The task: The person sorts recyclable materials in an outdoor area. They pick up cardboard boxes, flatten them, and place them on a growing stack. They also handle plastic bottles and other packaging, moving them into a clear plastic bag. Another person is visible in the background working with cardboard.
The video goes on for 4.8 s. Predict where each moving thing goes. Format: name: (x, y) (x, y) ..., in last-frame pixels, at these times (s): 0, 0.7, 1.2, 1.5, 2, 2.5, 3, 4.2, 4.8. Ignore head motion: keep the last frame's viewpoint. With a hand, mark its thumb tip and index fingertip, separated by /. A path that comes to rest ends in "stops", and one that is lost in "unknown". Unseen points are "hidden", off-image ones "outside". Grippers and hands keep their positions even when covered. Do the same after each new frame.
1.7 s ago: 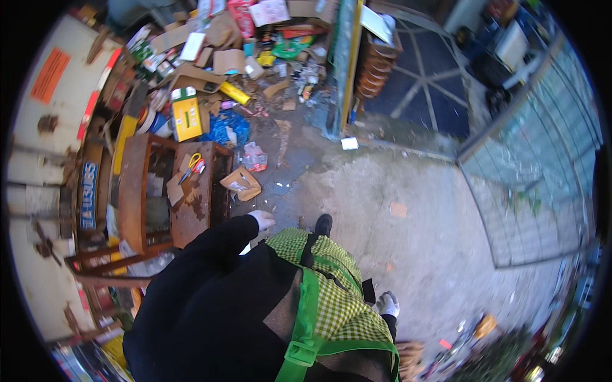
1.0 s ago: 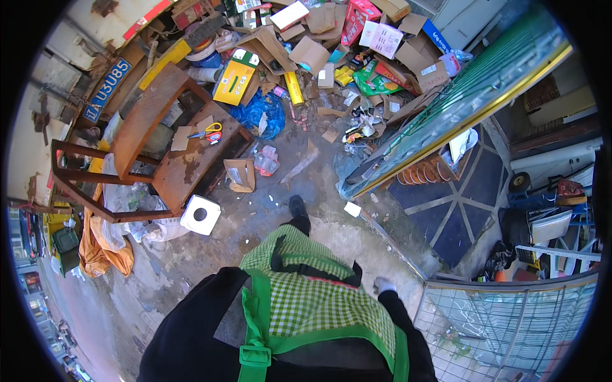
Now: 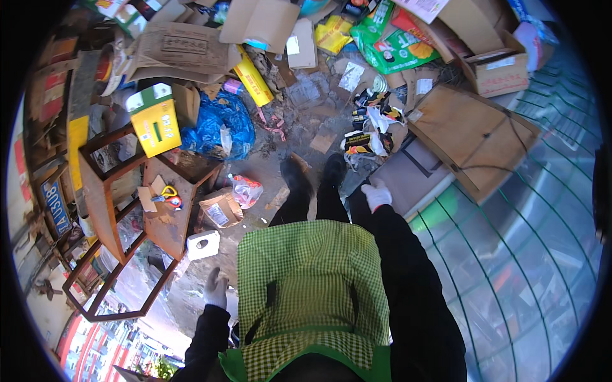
bundle of torn white and brown cardboard scraps: (371, 134) (341, 124) (254, 141) (253, 160) (272, 162) (273, 158) (285, 150) (284, 138) (278, 139)
torn black chip box with white inside: hidden (347, 91) (347, 91) (347, 91) (347, 91) (347, 91) (349, 95) (317, 157) (312, 155)
wet stained brown cardboard piece: hidden hidden hidden hidden hidden hidden hidden (359, 87) (346, 94)
left hand: (225, 280)/(218, 270) (287, 186)/(285, 182) (254, 158)/(260, 157) (258, 175)/(262, 173) (279, 178)/(283, 176) (285, 173)/(291, 169) (283, 167)/(285, 166) (291, 158)/(293, 160) (288, 157)/(290, 158)
right hand: (362, 186)/(376, 182) (349, 133)/(344, 131) (269, 161)/(266, 144) (301, 152)/(299, 137) (334, 77)/(339, 56) (308, 168)/(309, 169) (349, 87)/(369, 68) (369, 76)/(375, 77) (349, 89)/(350, 86)

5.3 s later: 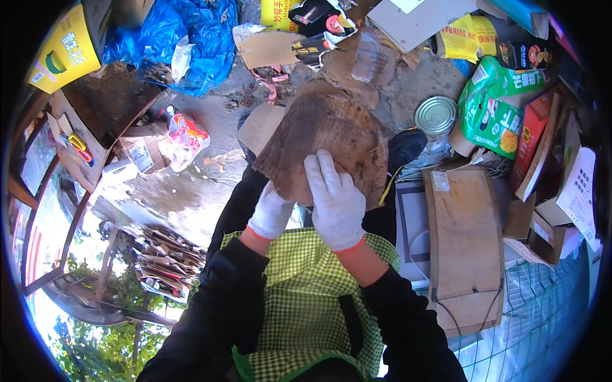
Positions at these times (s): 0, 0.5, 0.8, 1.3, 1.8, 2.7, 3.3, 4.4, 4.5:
bundle of torn white and brown cardboard scraps: (263, 132) (280, 94) (259, 90) (249, 91) (228, 170) (220, 178) hidden (289, 205) (293, 208)
wet stained brown cardboard piece: (323, 148) (297, 150) (290, 145) (290, 140) (293, 152) (278, 153) (308, 119) (307, 124) (297, 119)
round metal can lid: (436, 115) (436, 115) (433, 109) (435, 115) (364, 82) (168, 153) stops
blue printed cardboard piece with brown back: (270, 50) (270, 50) (270, 50) (270, 50) (270, 50) (304, 53) (250, 153) (243, 150) (247, 148)
flat cardboard box with white label: (416, 19) (416, 19) (416, 19) (416, 19) (416, 19) (416, 19) (416, 19) (401, 52) (360, 107)
left hand: (302, 192)/(299, 165) (268, 165)/(263, 154) (259, 163)/(262, 158) (259, 162)/(253, 155) (268, 171)/(258, 163) (256, 177)/(253, 170) (284, 191)/(281, 168) (262, 166)/(256, 160) (266, 166)/(261, 160)
right hand: (318, 188)/(312, 155) (410, 138)/(412, 130) (433, 116)/(434, 118) (446, 138)/(450, 134) (386, 98)/(384, 84) (326, 79)/(332, 62) (286, 184)/(268, 158) (407, 62)/(418, 50) (374, 128)/(379, 93)

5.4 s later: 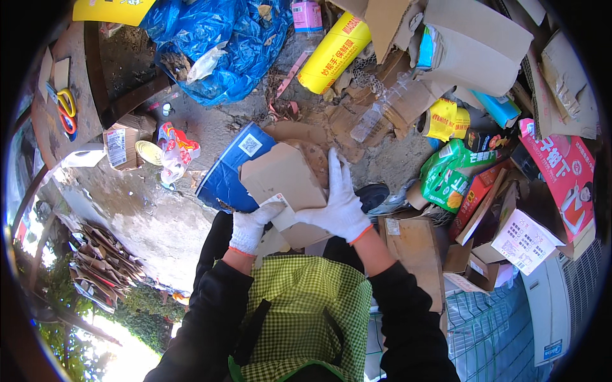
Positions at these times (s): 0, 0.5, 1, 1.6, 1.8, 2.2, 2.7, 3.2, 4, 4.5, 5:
bundle of torn white and brown cardboard scraps: (273, 239) (273, 241) (272, 237) (272, 236) (273, 236) (291, 155) (276, 147) (258, 258) (266, 264) (266, 265) (256, 262)
wet stained brown cardboard piece: (311, 153) (324, 159) (309, 158) (301, 156) (304, 159) (307, 207) (307, 208) (286, 169) (298, 177) (302, 180) (304, 176)
blue printed cardboard piece with brown back: (228, 172) (226, 169) (219, 171) (219, 172) (219, 172) (209, 172) (200, 194) (186, 196) (198, 199) (202, 194) (195, 190)
flat cardboard box with white label: (287, 191) (290, 189) (282, 184) (280, 186) (280, 188) (268, 227) (268, 235) (257, 201) (269, 208) (271, 208) (265, 204)
opened carton with blue and green print: (473, 46) (462, 51) (411, 137) (354, 144) (353, 144) (366, 158) (344, 233) hidden hidden hidden hidden
taped brown cardboard sheet with torn scrap: (402, 95) (402, 95) (402, 95) (402, 95) (402, 95) (402, 95) (402, 95) (402, 95) (417, 91) (411, 94) (406, 100)
left hand: (280, 206)/(270, 185) (276, 203)/(269, 189) (270, 195)/(260, 181) (270, 197)/(260, 186) (270, 198)/(260, 186) (254, 231)/(259, 202) (238, 249)/(256, 224) (232, 216)/(245, 203) (246, 219)/(248, 206) (249, 221)/(245, 205) (245, 217)/(242, 202)
right hand: (306, 209)/(338, 148) (497, 63)/(504, 16) (414, 188)/(416, 160) (363, 168)/(373, 161) (361, 166)/(365, 160) (352, 205)/(354, 198) (289, 265)/(279, 244) (464, 102)/(474, 88) (482, 96)/(479, 82) (410, 140)/(428, 130) (415, 132)/(439, 85)

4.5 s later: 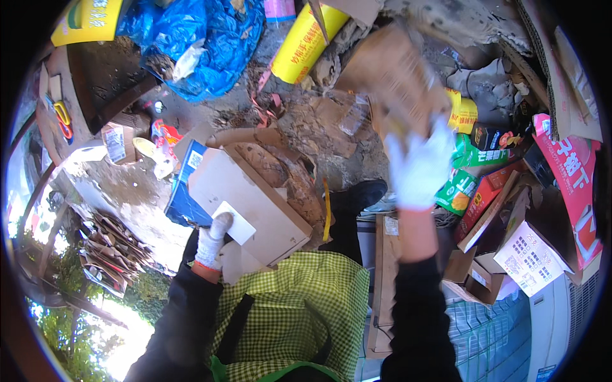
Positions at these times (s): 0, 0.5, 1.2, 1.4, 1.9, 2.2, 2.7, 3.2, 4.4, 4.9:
bundle of torn white and brown cardboard scraps: (241, 262) (231, 258) (185, 275) (150, 291) (145, 331) (161, 323) (170, 317) (149, 334) (120, 317) (105, 311)
wet stained brown cardboard piece: (282, 177) (281, 173) (180, 175) (118, 193) (135, 273) (143, 294) (151, 310) (145, 331) (118, 309) (103, 303)
blue printed cardboard piece with brown back: (186, 189) (177, 187) (117, 227) (90, 249) (109, 320) (154, 332) (182, 329) (162, 345) (127, 321) (111, 318)
flat cardboard box with white label: (247, 205) (241, 201) (164, 218) (121, 238) (105, 303) (135, 314) (162, 316) (151, 335) (121, 314) (107, 309)
opened carton with blue and green print: hidden hidden hidden hidden hidden (173, 342) (193, 333) hidden (109, 303) (95, 294)
taped brown cardboard sheet with torn scrap: (397, 81) (387, 84) (404, 180) (428, 263) outside outside (58, 279) (63, 275) (103, 272) (100, 271)
left hand: (222, 218)/(226, 201) (219, 214)/(222, 198) (147, 235)/(161, 216) (110, 257)/(122, 235) (111, 315)/(117, 307) (142, 323)/(144, 314) (169, 323)/(165, 313) (154, 338)/(143, 327) (123, 319)/(119, 308) (109, 316)/(107, 307)
right hand: (398, 135)/(419, 123) (404, 125)/(430, 68) (426, 244)/(470, 204) (440, 330)/(496, 294) outside outside (68, 320)/(74, 293) (57, 285)/(59, 275) (89, 277)/(83, 272) (92, 287)/(92, 287)

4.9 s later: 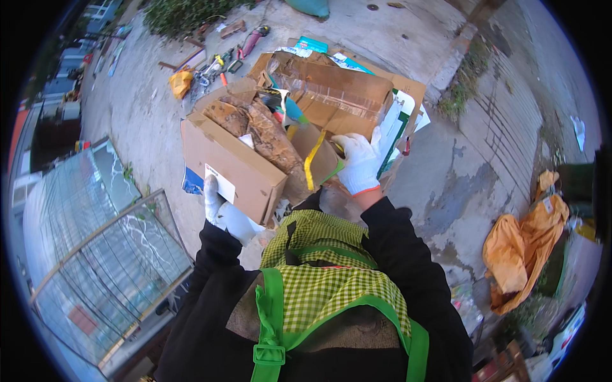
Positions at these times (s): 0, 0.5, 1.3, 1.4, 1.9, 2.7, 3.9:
bundle of torn white and brown cardboard scraps: (239, 223) (321, 200) (553, 277) (556, 307) (555, 330) (528, 374) outside
wet stained brown cardboard piece: (256, 129) (229, 167) (570, 234) (564, 290) (538, 338) (494, 371) hidden
blue printed cardboard piece with brown back: (192, 181) (381, 207) (573, 230) (580, 268) (566, 311) (521, 346) outside
flat cardboard box with white label: (231, 170) (230, 204) (567, 234) (564, 284) (548, 324) (505, 359) outside
opened carton with blue and green print: (308, 148) (321, 162) (562, 262) (554, 317) (544, 332) (532, 348) outside
left hand: (204, 180)/(237, 163) (230, 219)/(256, 194) (572, 236)/(566, 229) (572, 280)/(566, 277) (553, 321)/(554, 316) (512, 356)/(507, 354) (482, 379)/(479, 378)
right hand: (334, 153)/(337, 133) (415, 145)/(429, 119) (474, 332)/(471, 329) (504, 335)/(503, 326) (517, 353)/(515, 344) (503, 361)/(496, 358) (453, 381)/(458, 376)

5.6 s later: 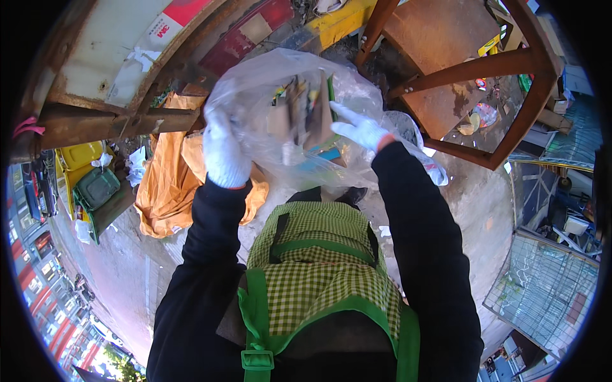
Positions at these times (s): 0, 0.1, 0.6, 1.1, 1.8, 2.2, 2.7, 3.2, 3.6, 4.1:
large clear plastic bag: (287, 119) (285, 118) (305, 118) (332, 97) (326, 96) (310, 93) (361, 98) stops
left hand: (209, 109)/(230, 102) (191, 114)/(209, 100) (177, 122)/(196, 111) (185, 76)/(218, 64) (192, 71)/(205, 59) (249, 56)/(252, 42) (473, 227)/(482, 225) (474, 229)/(473, 225) (511, 192)/(509, 185) (469, 193)/(460, 189)
right hand: (338, 122)/(345, 98) (357, 128)/(374, 102) (439, 111)/(436, 107) (456, 147)/(461, 142) (461, 136)/(459, 121) (416, 152)/(427, 120) (432, 267)/(435, 261) (407, 271)/(408, 266) (458, 263)/(455, 260) (505, 189)/(503, 186)

